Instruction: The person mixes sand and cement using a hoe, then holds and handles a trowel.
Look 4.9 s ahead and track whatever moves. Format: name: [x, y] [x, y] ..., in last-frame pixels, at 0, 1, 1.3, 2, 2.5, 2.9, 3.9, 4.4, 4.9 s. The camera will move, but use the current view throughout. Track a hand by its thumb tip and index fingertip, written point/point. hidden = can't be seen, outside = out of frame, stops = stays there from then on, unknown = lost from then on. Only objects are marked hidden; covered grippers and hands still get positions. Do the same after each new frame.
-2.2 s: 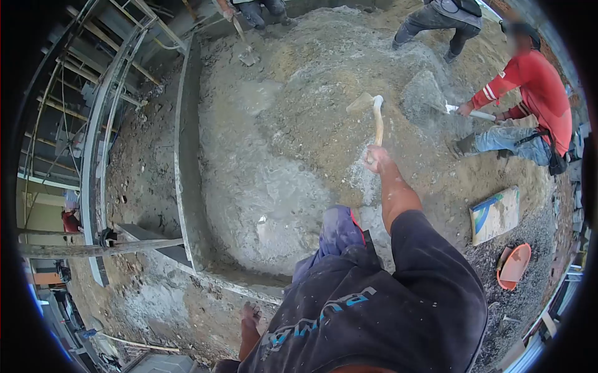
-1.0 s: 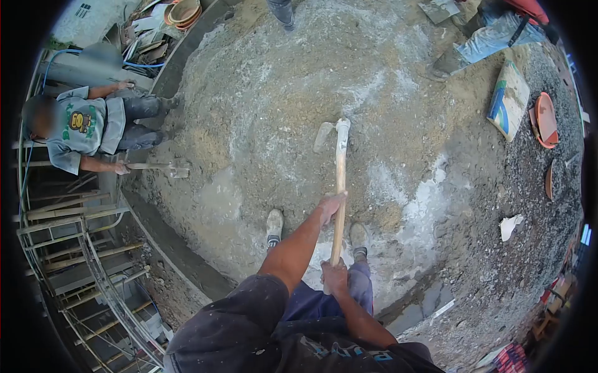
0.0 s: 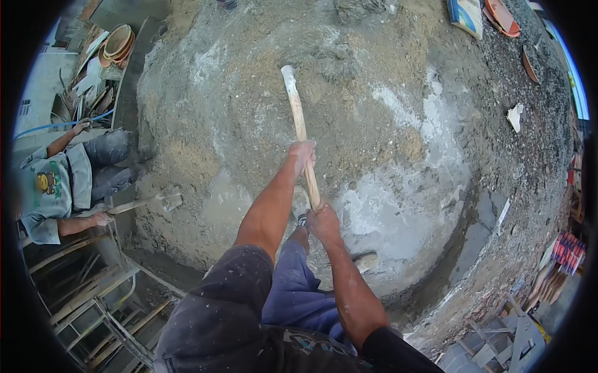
wooden-handled hoe: [301, 129] [352, 94] [359, 158] [340, 139] [334, 114] [394, 185] [406, 83] [415, 182] [407, 224]
left hand: [316, 139]/[312, 143] [367, 121]/[355, 119] [357, 190]/[351, 192] [367, 205]/[361, 208] [334, 138]/[329, 141] [387, 203]/[384, 205] [397, 118]/[388, 111] [408, 189]/[405, 192] [404, 246]/[399, 251]
right hand: [311, 209]/[320, 205] [348, 177]/[356, 172] [347, 232]/[352, 231] [341, 254]/[346, 249] [328, 186]/[332, 185] [387, 254]/[386, 257] [361, 145]/[360, 146] [404, 250]/[401, 259] [362, 300]/[365, 300]

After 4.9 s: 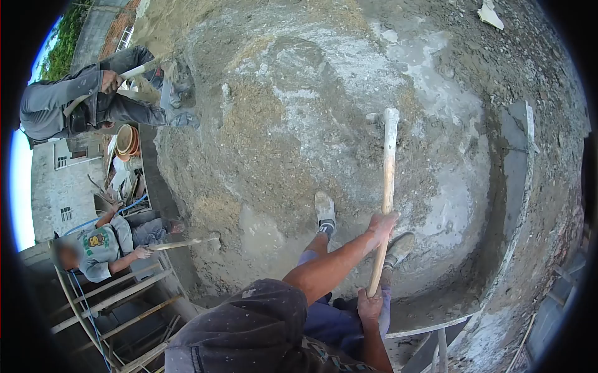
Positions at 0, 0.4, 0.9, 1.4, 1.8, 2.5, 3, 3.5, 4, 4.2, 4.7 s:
wooden-handled hoe: [388, 186] [302, 38] [277, 113] [390, 187] [376, 93] [287, 94] [397, 180] [388, 78] [322, 81] [342, 103] [427, 191]
left hand: [397, 213]/[393, 222] [309, 52]/[299, 54] [298, 136]/[298, 141] [404, 202]/[399, 208] [393, 123]/[385, 127] [305, 126]/[304, 128] [409, 181]/[405, 186] [401, 101]/[391, 102] [338, 119]/[334, 119] [357, 141]/[353, 146] [435, 193]/[430, 200]
right hand: [362, 289]/[369, 289] [285, 142]/[294, 139] [287, 178]/[297, 185] [381, 290]/[388, 288] [362, 219]/[371, 221] [291, 153]/[298, 161] [396, 284]/[398, 289] [357, 212]/[367, 209] [314, 134]/[313, 141] [339, 160]/[340, 168] [422, 283]/[421, 291]

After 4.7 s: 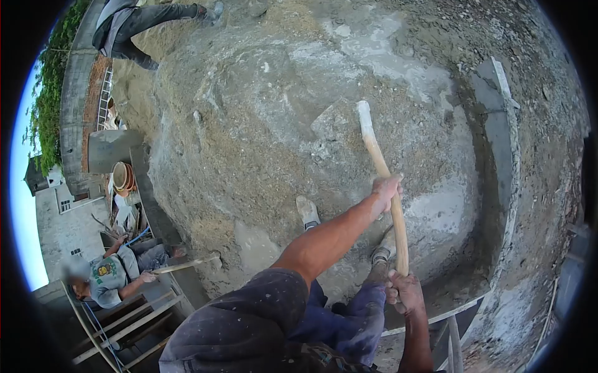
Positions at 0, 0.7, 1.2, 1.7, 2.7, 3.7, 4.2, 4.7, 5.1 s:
wooden-handled hoe: [384, 173] [227, 76] [255, 147] [418, 188] [229, 173] [250, 73] [210, 130] [305, 170] [359, 192]
left hand: [400, 174]/[397, 182] [241, 93]/[233, 94] [281, 152]/[282, 155] [433, 196]/[428, 205] [244, 182]/[245, 186] [244, 83]/[243, 86] [230, 144]/[231, 153] [315, 158]/[317, 165] [375, 204]/[372, 211]
right hand: [393, 272]/[393, 280] [225, 155]/[230, 160] [272, 195]/[276, 201] [415, 301]/[421, 299] [234, 219]/[241, 224] [275, 195]/[279, 194] [219, 172]/[224, 177] [332, 258]/[339, 263] [375, 301]/[385, 300]

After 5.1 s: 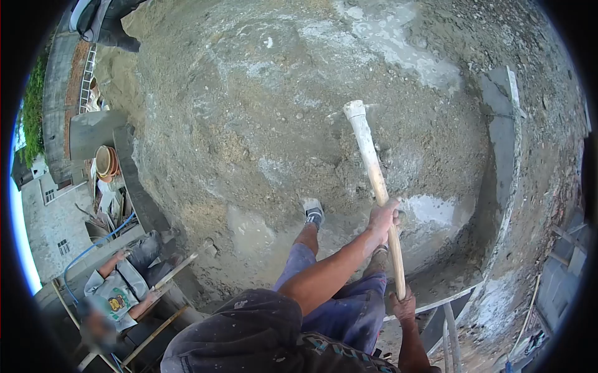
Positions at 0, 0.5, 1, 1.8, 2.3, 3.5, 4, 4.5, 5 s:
wooden-handled hoe: [379, 186] [296, 44] [343, 149] [274, 44] [281, 47] [324, 210] [302, 66] [328, 62] [355, 156]
left hand: [399, 201]/[394, 207] [313, 70]/[300, 70] [354, 145]/[350, 150] [284, 30]/[279, 36] [291, 64]/[288, 63] [346, 230]/[342, 230] [316, 76]/[306, 79] [324, 90]/[323, 87] [362, 200]/[354, 195]
right hand: [391, 293]/[398, 291] [295, 99]/[303, 97] [369, 255]/[382, 246] [284, 128]/[297, 126] [274, 96]/[280, 102] [347, 293]/[355, 289] [279, 176]/[289, 174] [303, 94]/[303, 97] [335, 227]/[332, 233]

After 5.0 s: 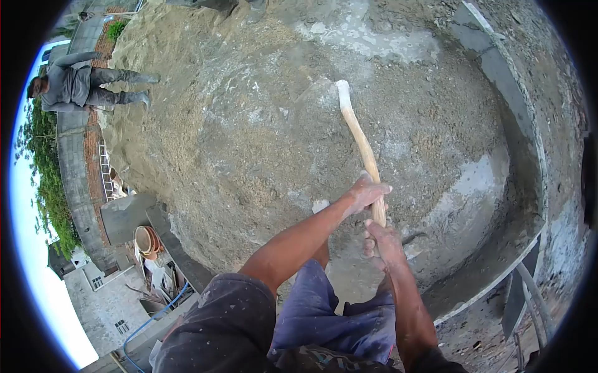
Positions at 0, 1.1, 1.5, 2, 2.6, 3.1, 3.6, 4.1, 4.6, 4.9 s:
wooden-handled hoe: [364, 149] [232, 90] [267, 122] [359, 180] [250, 61] [259, 81] [339, 152] [325, 129] [290, 73] [329, 118]
left hand: [389, 189]/[381, 189] [248, 107]/[247, 107] [292, 150]/[291, 155] [380, 190]/[376, 198] [263, 73]/[256, 70] [274, 98]/[271, 99] [364, 171]/[361, 179] [342, 133]/[338, 141] [299, 98]/[295, 98] [344, 141]/[337, 144]
right hand: [370, 224]/[370, 232] [231, 131]/[231, 135] [266, 179]/[269, 184] [373, 289]/[377, 293] [244, 100]/[245, 102] [256, 126]/[254, 132] [347, 228]/[351, 235] [337, 238]/[344, 243] [277, 103]/[275, 107] [321, 177]/[324, 191]

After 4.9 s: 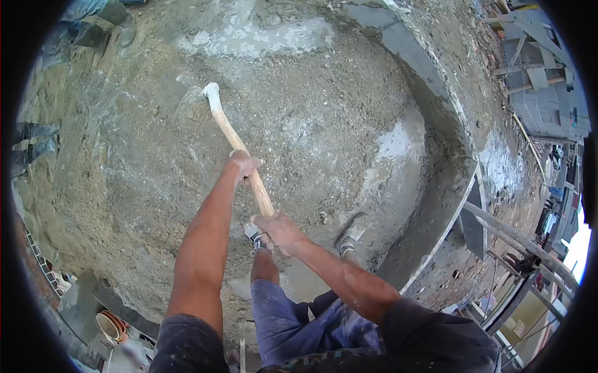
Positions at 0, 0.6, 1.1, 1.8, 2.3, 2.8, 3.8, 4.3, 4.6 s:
wooden-handled hoe: [237, 145] [269, 175] [99, 167] [226, 249] [176, 175] [172, 155] [322, 269] [397, 284] [395, 295]
left hand: [258, 162]/[252, 168] [297, 194]/[297, 206] [113, 167]/[114, 175] [241, 237]/[243, 242] [194, 181]/[191, 188] [194, 174]/[192, 173] [345, 258]/[343, 269] [388, 272]/[391, 285] [405, 285]/[402, 296]
right hand: [254, 217]/[263, 230] [336, 279]/[341, 273] [133, 224]/[139, 226] [321, 278]/[323, 265] [247, 274]/[253, 267] [186, 213]/[185, 216] [393, 290]/[392, 281] [416, 325]/[415, 311] [446, 312]/[441, 298]

